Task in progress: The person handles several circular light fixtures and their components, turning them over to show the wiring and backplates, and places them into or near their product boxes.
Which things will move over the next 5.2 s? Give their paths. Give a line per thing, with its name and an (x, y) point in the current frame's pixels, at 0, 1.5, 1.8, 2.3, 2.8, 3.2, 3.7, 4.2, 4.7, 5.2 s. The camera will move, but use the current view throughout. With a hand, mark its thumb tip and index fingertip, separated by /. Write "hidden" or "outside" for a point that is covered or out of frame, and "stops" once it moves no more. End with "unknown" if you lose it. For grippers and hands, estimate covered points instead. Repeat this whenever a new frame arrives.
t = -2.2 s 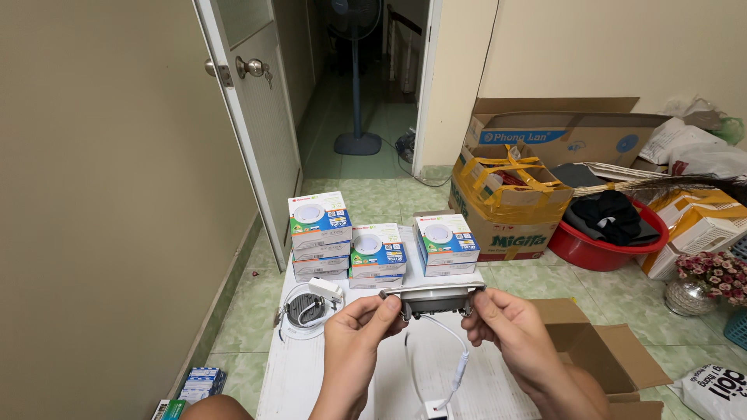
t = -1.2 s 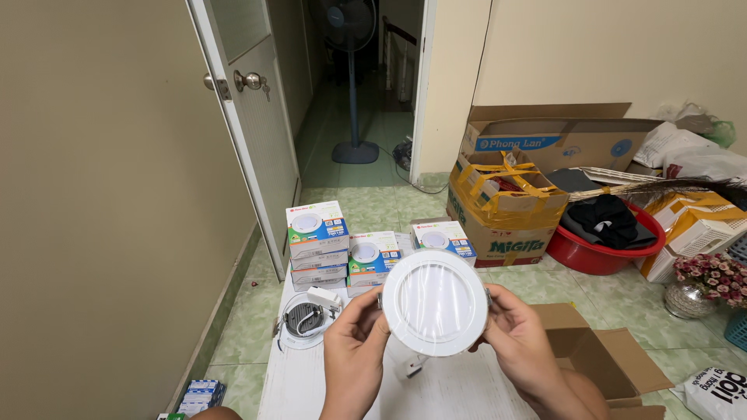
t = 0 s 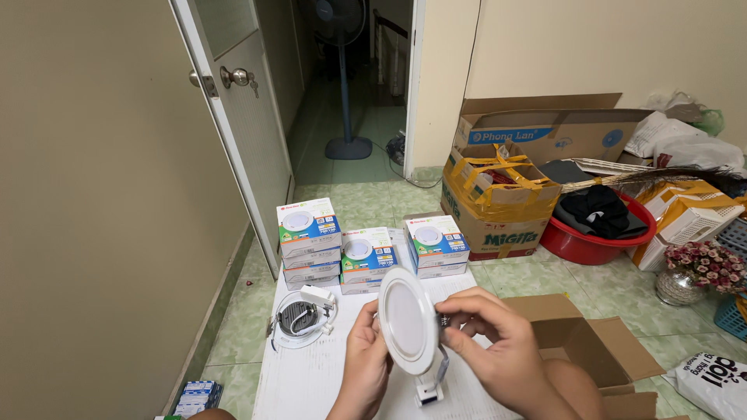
round white LED downlight: (410, 321) (453, 315) (453, 315) (454, 314) (455, 317) (450, 317) (440, 307) (435, 298) stops
small white LED driver box: (430, 393) hidden hidden (416, 405) (419, 397) (425, 407) (442, 396) (456, 387) (461, 410) (457, 400)
left hand: (396, 320)/(393, 301) (447, 336)/(441, 309) (448, 336)/(443, 309) (429, 330)/(424, 306) (418, 336)/(417, 314) (407, 335)/(407, 312) (399, 318)/(401, 324) (392, 314)/(402, 314) (384, 316)/(398, 308) (384, 313)/(395, 308)
right hand: (444, 330)/(438, 311) (444, 326)/(437, 306) (447, 327)/(437, 308) (463, 323)/(452, 293) (472, 321)/(472, 285) (479, 321)/(475, 288) (486, 304)/(465, 293) (485, 297)/(477, 322) (482, 309)/(466, 326) (481, 304)/(461, 313)

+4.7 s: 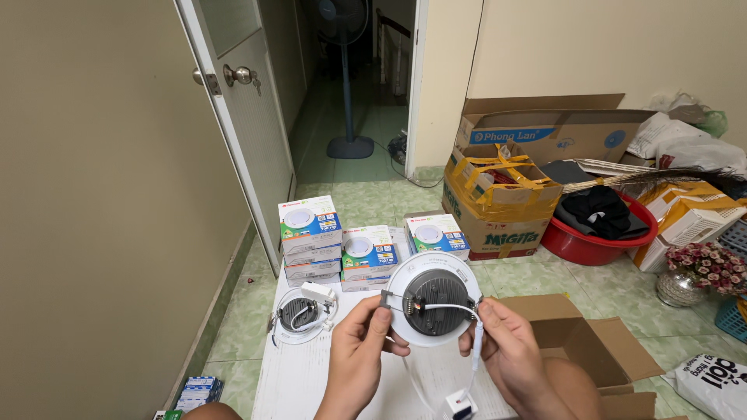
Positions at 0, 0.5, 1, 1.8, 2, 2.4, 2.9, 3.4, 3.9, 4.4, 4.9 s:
round white LED downlight: (433, 299) (431, 297) (438, 293) (432, 294) (436, 297) (435, 302) (436, 294) (442, 291) (471, 311) (457, 290) (443, 288)
small white LED driver box: (461, 405) (457, 395) (448, 380) (461, 390) (458, 386) (463, 400) (463, 364) (456, 394) (470, 382) (482, 372) (438, 400)
left hand: (385, 311)/(399, 304) (386, 309)/(396, 304) (387, 307)/(397, 305) (389, 305)/(397, 302) (393, 306)/(396, 306) (392, 301)/(393, 304) (398, 308)/(394, 289) (407, 315)/(401, 296) (458, 344)/(459, 313) (423, 314)/(419, 297) (403, 304)/(404, 303)
right hand: (482, 306)/(467, 322) (481, 301)/(461, 309) (482, 302)/(466, 289) (482, 300)/(464, 287) (486, 298)/(474, 275) (479, 298)/(467, 294) (483, 295)/(472, 285) (489, 292)/(481, 276) (460, 308)/(459, 293) (490, 300)/(483, 285) (485, 310)/(484, 294)

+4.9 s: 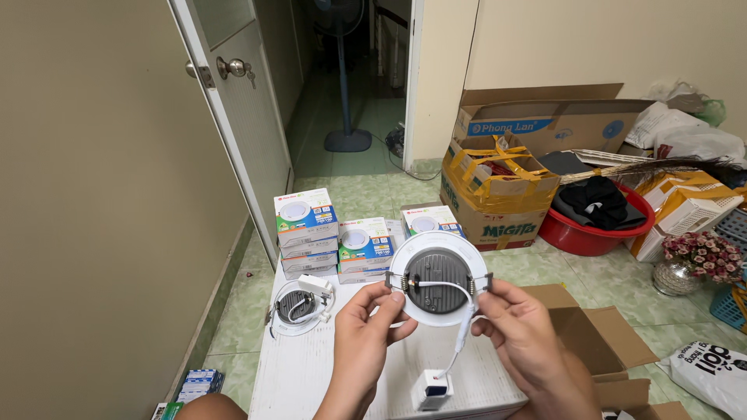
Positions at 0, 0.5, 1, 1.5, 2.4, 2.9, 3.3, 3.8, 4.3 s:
round white LED downlight: (438, 279) (421, 288) (416, 294) (432, 274) (381, 328) stops
small white LED driver box: (433, 390) (415, 390) (390, 390) (446, 375) (414, 330) (403, 319) (408, 317) (415, 320) (422, 319)
left hand: (398, 296)/(399, 295) (405, 305)/(414, 293) (408, 315)/(411, 304) outside/(450, 366) (424, 342)/(423, 327) (415, 334)/(412, 318) (414, 322)/(419, 314) (408, 335)/(423, 304) (419, 342)/(414, 330)
right hand: (480, 301)/(479, 284) (453, 327)/(462, 306) (446, 328)/(449, 309) (473, 293)/(460, 288) (418, 338)/(416, 331) (432, 329)/(422, 326) (413, 355)/(420, 323) (419, 342)/(419, 327) (426, 336)/(415, 330)

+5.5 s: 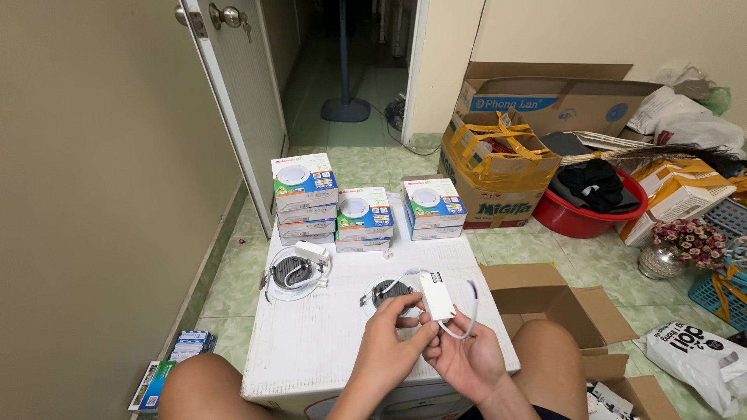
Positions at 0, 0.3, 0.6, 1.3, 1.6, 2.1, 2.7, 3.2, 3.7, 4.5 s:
small white LED driver box: (435, 296) (432, 299) (430, 301) (421, 306) (425, 308) (417, 303) (413, 305) (408, 306) (403, 311) (414, 306)
left hand: (433, 325)/(424, 298) (384, 313)/(382, 296) (369, 313)/(375, 310) (415, 311)/(413, 304) (416, 308)/(414, 307) (409, 308)/(409, 304) (415, 309)/(408, 304) (406, 314)/(416, 302) (395, 321)/(411, 302) (403, 303)/(397, 298)
right hand: (452, 311)/(426, 306) (450, 300)/(421, 306) (443, 302)/(415, 306) (424, 316)/(418, 315) (412, 325)/(419, 311) (414, 327)/(418, 311) (412, 334)/(422, 314) (414, 334)/(418, 316) (413, 340)/(406, 326) (417, 329)/(423, 300)

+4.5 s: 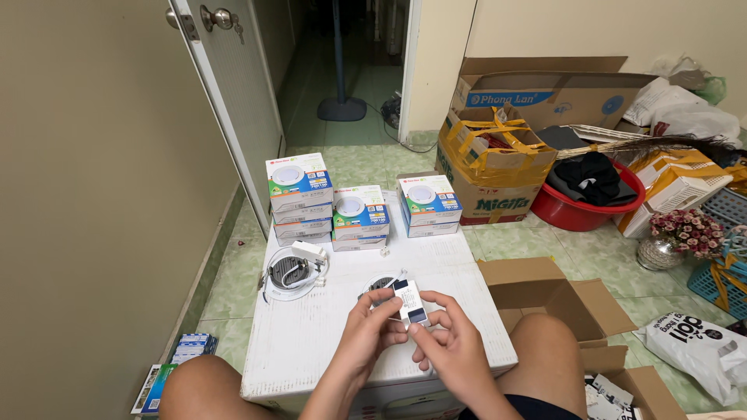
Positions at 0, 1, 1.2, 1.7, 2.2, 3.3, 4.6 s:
small white LED driver box: (410, 303) (394, 297) (392, 295) (375, 293) (377, 285) (394, 320) (395, 321)
left hand: (399, 300)/(393, 295) (403, 299)/(386, 271) (394, 311)/(378, 271) (358, 304)/(367, 288) (377, 297)/(368, 284) (390, 335)/(394, 312) (364, 340)/(389, 312)
right hand: (413, 326)/(419, 296) (407, 347)/(415, 301) (413, 347)/(414, 312) (415, 367)/(404, 343) (413, 374)/(404, 352) (440, 339)/(432, 316) (411, 292)/(403, 278)

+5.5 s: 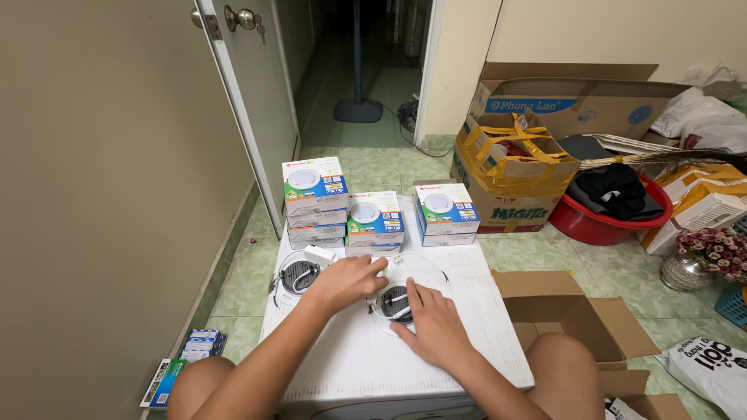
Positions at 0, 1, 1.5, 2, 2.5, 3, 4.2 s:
round white LED downlight: (398, 304) (394, 319) (394, 330) (407, 354) (418, 363) (414, 365) (402, 327)
small white LED driver box: (378, 273) (381, 288) (361, 313) (374, 334) (387, 343) (384, 344) (363, 326)
left hand: (372, 284)/(372, 284) (389, 291)/(392, 277) (404, 349)/(382, 306) (417, 385)/(387, 330) (431, 400)/(395, 336) (427, 399)/(398, 336) (416, 342)/(379, 293)
right hand: (391, 324)/(409, 280) (389, 343)/(396, 292) (416, 344)/(409, 302) (440, 317)/(433, 300) (423, 308)/(422, 302) (419, 313)/(420, 309) (442, 323)/(430, 307)

